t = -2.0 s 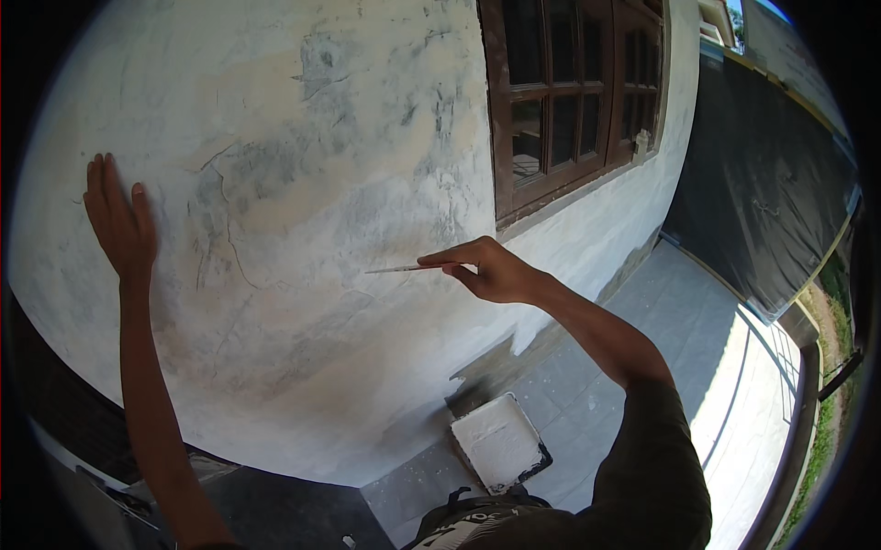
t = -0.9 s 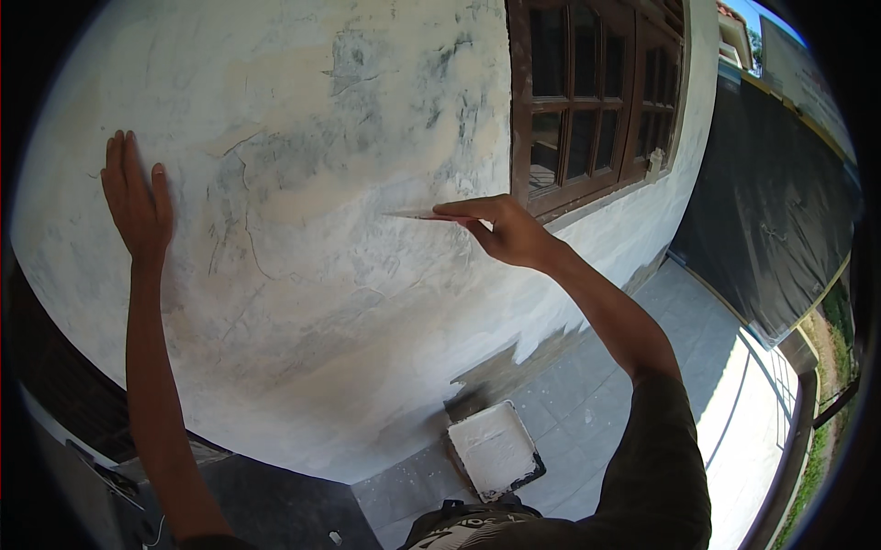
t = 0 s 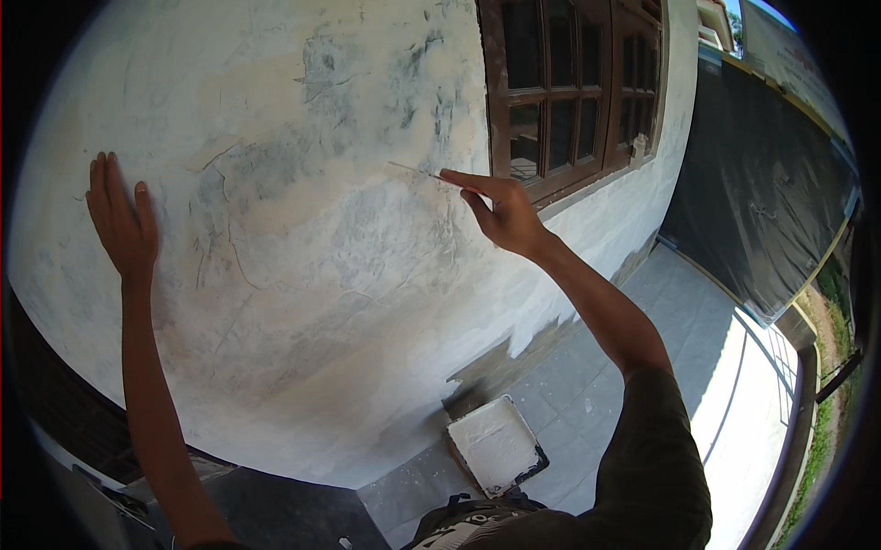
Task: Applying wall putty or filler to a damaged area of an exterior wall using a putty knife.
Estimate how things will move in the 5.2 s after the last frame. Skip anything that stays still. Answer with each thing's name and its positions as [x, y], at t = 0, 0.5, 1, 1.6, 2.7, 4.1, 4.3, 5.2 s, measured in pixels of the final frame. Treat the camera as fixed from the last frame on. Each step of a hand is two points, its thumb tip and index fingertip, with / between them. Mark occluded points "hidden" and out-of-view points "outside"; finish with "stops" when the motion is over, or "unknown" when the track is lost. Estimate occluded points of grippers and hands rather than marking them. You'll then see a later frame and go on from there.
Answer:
putty knife with red handle: [429, 175] [451, 144] [466, 31] [319, 181] [493, 430] [520, 426] [509, 432] [481, 456]
right hand: [466, 192]/[443, 173] [475, 170]/[457, 139] [483, 50]/[478, 38] [353, 204]/[334, 182] [495, 437]/[491, 431] [521, 430]/[521, 421] [512, 438]/[512, 429] [485, 457]/[484, 452]

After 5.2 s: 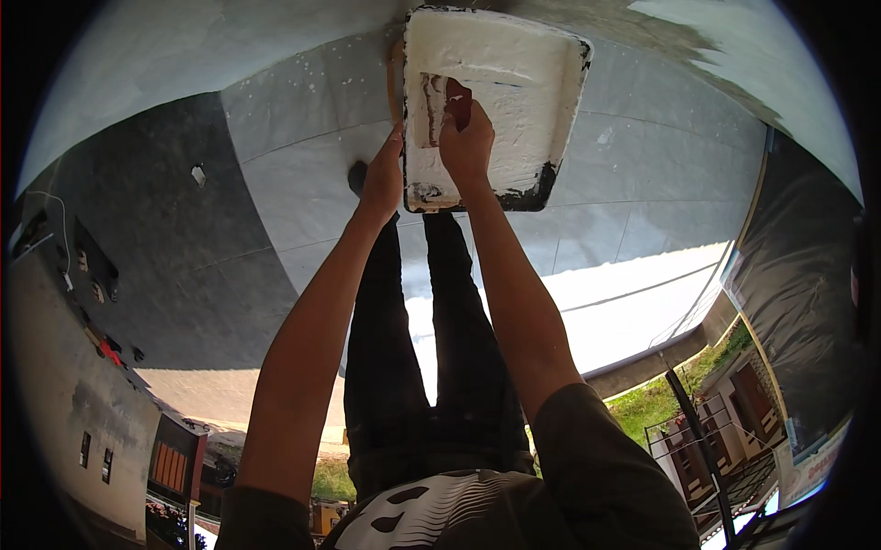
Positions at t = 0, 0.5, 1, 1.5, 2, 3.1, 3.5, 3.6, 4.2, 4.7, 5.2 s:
putty knife with red handle: [445, 109] [467, 122] [455, 122] [450, 134] [453, 113] [459, 121] [444, 105] [452, 101] [455, 121] [512, 115] [573, 93]
left hand: [394, 135]/[402, 124] [393, 134]/[404, 122] [397, 135]/[401, 117] [387, 134]/[397, 120] [389, 134]/[397, 120] [375, 128]/[397, 120] [381, 131]/[399, 121] [382, 130]/[399, 120] [379, 124]/[394, 118] [302, 179]/[309, 158] [227, 180]/[231, 160]
right hand: [450, 115]/[454, 104] [467, 131]/[468, 120] [462, 129]/[466, 120] [457, 142]/[456, 130] [461, 134]/[462, 117] [456, 133]/[461, 122] [445, 124]/[449, 111] [449, 123]/[451, 111] [458, 131]/[463, 121] [520, 129]/[521, 113] [582, 123]/[591, 100]

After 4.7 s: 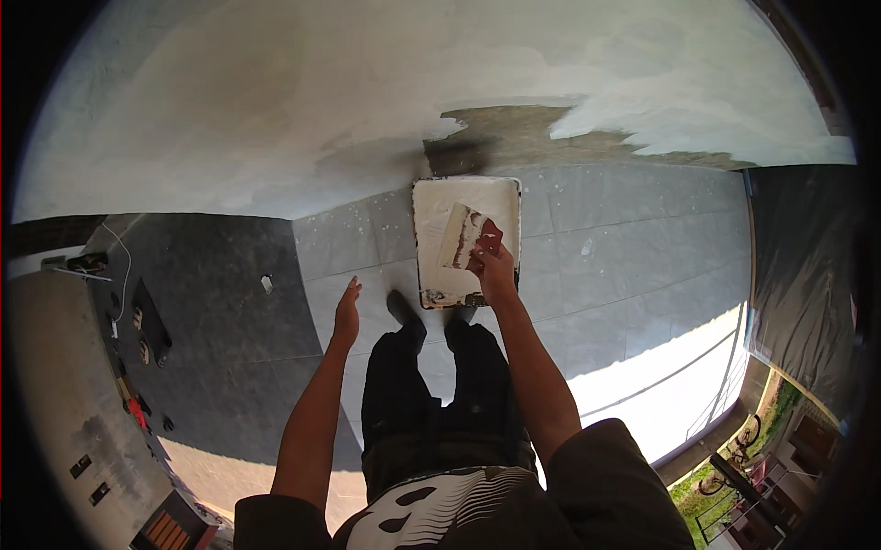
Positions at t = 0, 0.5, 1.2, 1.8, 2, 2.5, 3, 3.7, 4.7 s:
putty knife with red handle: [469, 239] [485, 216] [483, 212] [506, 200] [508, 198] [501, 195] [513, 179] hidden outside
left hand: [350, 283]/[355, 275] [302, 278]/[304, 268] unknown
right hand: [475, 247]/[476, 237] [494, 231]/[499, 216] [488, 234]/[488, 209] [509, 224]/[513, 199] [511, 225]/[512, 197] [506, 219]/[505, 190] [521, 201]/[525, 171] unknown

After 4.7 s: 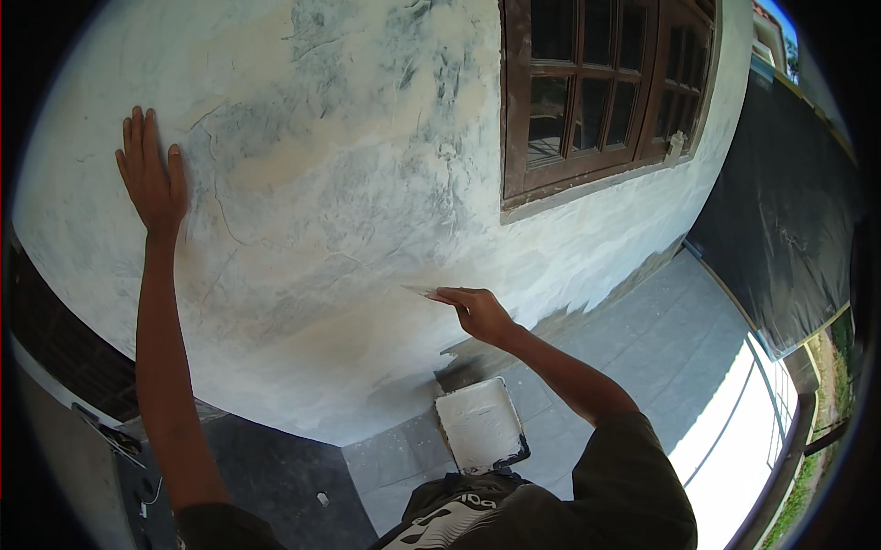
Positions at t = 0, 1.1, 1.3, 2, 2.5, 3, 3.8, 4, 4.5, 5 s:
putty knife with red handle: [432, 294] [469, 120] [435, 125] [492, 96] [377, 224] [422, 232] [442, 178] [441, 272] [413, 191] [455, 222]
left hand: [171, 142]/[153, 107] [172, 142]/[153, 108] [176, 142]/[158, 107] [252, 173]/[229, 130] [245, 172]/[222, 130] unknown
right hand: [456, 297]/[437, 280] [480, 167]/[474, 135] [446, 160]/[441, 120] [481, 128]/[489, 108] [394, 239]/[384, 214] [441, 249]/[423, 222] [463, 196]/[443, 165] [465, 270]/[446, 253] [432, 219]/[420, 184] [467, 243]/[460, 218]

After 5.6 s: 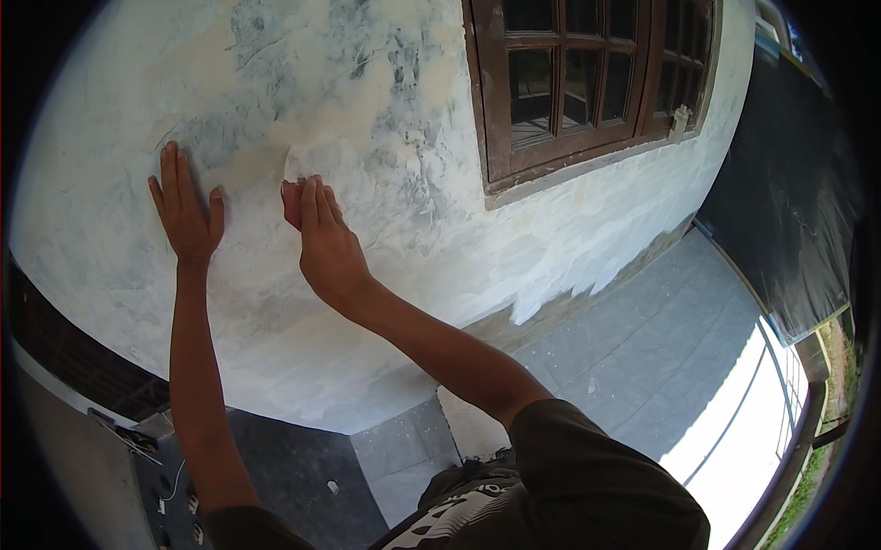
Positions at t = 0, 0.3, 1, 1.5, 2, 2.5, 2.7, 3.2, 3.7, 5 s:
putty knife with red handle: [297, 184] [417, 75] [426, 212] [411, 131] [417, 68] [395, 266] [422, 148] [408, 171] [419, 60] [340, 215]
right hand: [319, 229]/[317, 181] [419, 124]/[420, 76] [441, 229]/[426, 204] [437, 160]/[411, 128] [415, 123]/[428, 79] [411, 279]/[402, 262] [452, 171]/[431, 140] [439, 194]/[409, 165] [446, 101]/[421, 61] [375, 235]/[366, 195]

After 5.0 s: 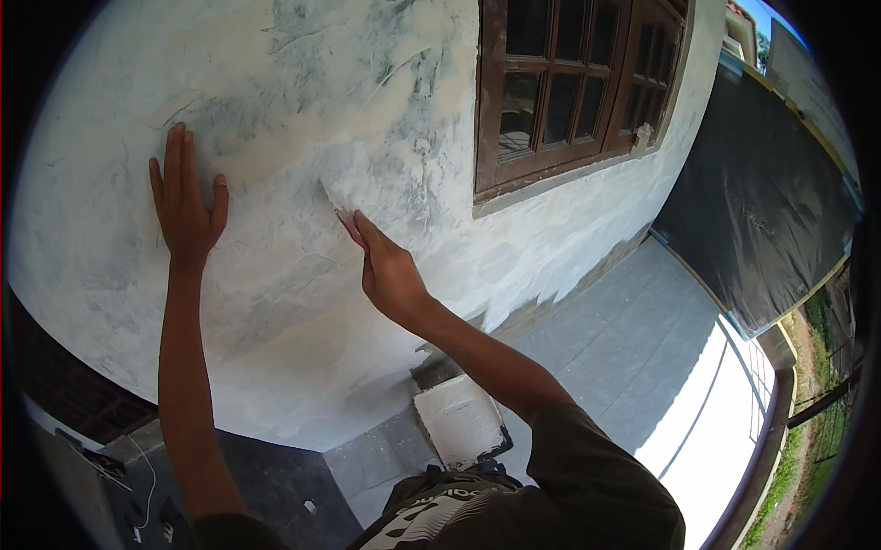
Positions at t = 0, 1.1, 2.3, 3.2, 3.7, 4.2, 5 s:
putty knife with red handle: [344, 214] [466, 95] [374, 289] [408, 252] [475, 57] [339, 267] [381, 248]
right hand: [378, 236]/[373, 196] [427, 132]/[463, 103] [404, 299]/[384, 278] [427, 265]/[403, 246] [471, 100]/[480, 66] [377, 278]/[360, 247] [400, 275]/[394, 248]

